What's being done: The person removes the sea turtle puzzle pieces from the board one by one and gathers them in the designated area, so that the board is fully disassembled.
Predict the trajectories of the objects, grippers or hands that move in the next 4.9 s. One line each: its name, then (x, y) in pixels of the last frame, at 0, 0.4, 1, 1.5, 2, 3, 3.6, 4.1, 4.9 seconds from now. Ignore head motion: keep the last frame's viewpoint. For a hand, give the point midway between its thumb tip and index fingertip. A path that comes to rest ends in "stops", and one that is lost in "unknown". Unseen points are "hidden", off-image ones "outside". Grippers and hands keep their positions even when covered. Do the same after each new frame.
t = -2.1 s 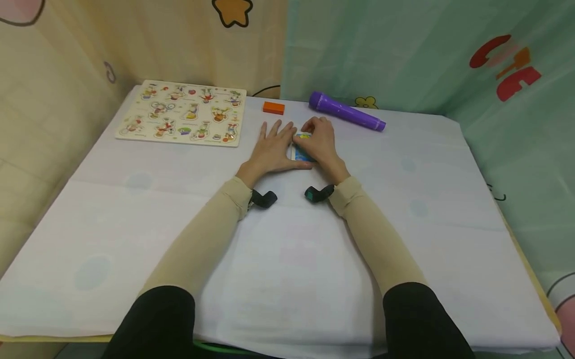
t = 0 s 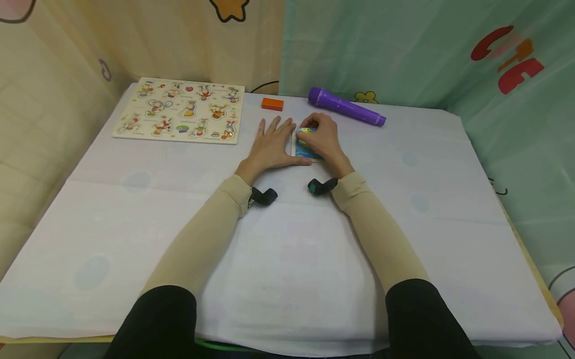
blue and yellow turtle-head corner puzzle piece: (305, 132) (306, 134) (307, 134) (325, 133) (353, 139) stops
yellow and blue edge puzzle piece: (312, 136) (312, 136) (312, 136) (312, 136) (312, 136) (312, 136) (314, 137) (314, 138) (368, 142)
right hand: (300, 129) (302, 126) (304, 127) (328, 124) (353, 128) (337, 131) (312, 137) (314, 137) (372, 139)

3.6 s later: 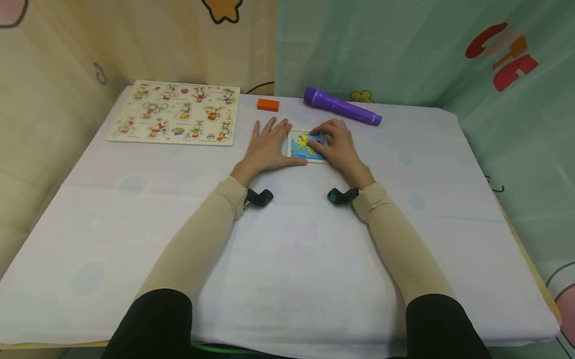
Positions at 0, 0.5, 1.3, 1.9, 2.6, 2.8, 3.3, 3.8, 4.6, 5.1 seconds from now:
yellow and blue edge puzzle piece: (310, 138) (310, 138) (364, 141) stops
blue sky corner puzzle piece: (320, 137) (320, 137) (320, 137) (320, 137) (320, 137) (320, 137) (319, 137) (318, 138) (337, 138) (384, 138)
right hand: (308, 137) (310, 138) (368, 139) (368, 138) (347, 124) (327, 127) (316, 129) (311, 135) (334, 137) (381, 135)

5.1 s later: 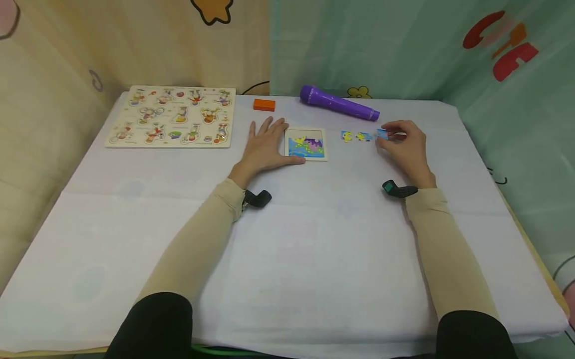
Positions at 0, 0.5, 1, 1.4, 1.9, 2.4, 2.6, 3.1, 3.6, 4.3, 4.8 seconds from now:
blue edge puzzle piece with yellow flipper: (296, 143) (296, 143) (296, 143) (296, 143) (296, 143) (296, 143) (296, 143) (296, 143) (296, 143) (295, 142) (330, 140)
right hand: (379, 131) (380, 134) (379, 131) (361, 132) (365, 133) (363, 133) (363, 132) (317, 133) (301, 134) (295, 133) (334, 132)

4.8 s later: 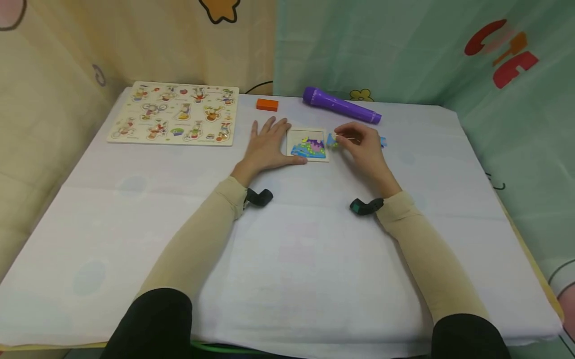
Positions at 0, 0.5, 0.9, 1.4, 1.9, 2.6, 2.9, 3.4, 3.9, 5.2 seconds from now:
blue edge puzzle piece with yellow flipper: (332, 142) (349, 150) stops
blue water corner puzzle piece: (296, 153) (296, 153) (296, 153) (296, 153) (296, 153) (297, 151) (297, 152) (298, 150) (329, 152) (349, 165)
right hand: (336, 133) (354, 145) (353, 147) (358, 145) (331, 140) (299, 142) (297, 143) (299, 142) (331, 142) (352, 165)

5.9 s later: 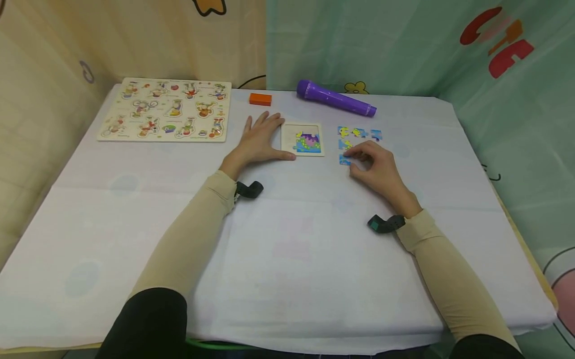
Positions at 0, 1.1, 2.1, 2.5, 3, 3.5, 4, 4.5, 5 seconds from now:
yellow and purple turtle-body puzzle piece: (304, 139) (304, 139) (302, 137) (303, 135) (349, 139) (360, 146) stops
right hand: (349, 159) (307, 135) (296, 132) (300, 128) (351, 127) (363, 136) (360, 145) (362, 142) (330, 134)

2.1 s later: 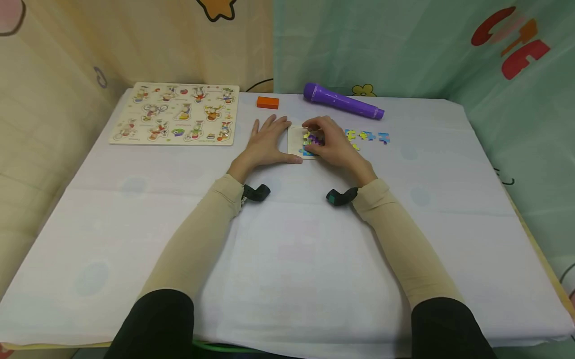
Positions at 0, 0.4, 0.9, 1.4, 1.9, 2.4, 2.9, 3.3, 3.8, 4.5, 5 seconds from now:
yellow and purple turtle-body puzzle piece: (309, 140) (310, 138) (356, 142) (367, 149) stops
blue water edge puzzle piece: (307, 153) (307, 153) (307, 153) (307, 153) (307, 153) (307, 153) (307, 153) (307, 153) (309, 152) (328, 147) (370, 166)
right hand: (303, 135) (307, 132) (358, 130) (371, 139) (367, 148) (369, 145) (337, 138) (312, 143) (308, 146) (333, 137) (377, 156)

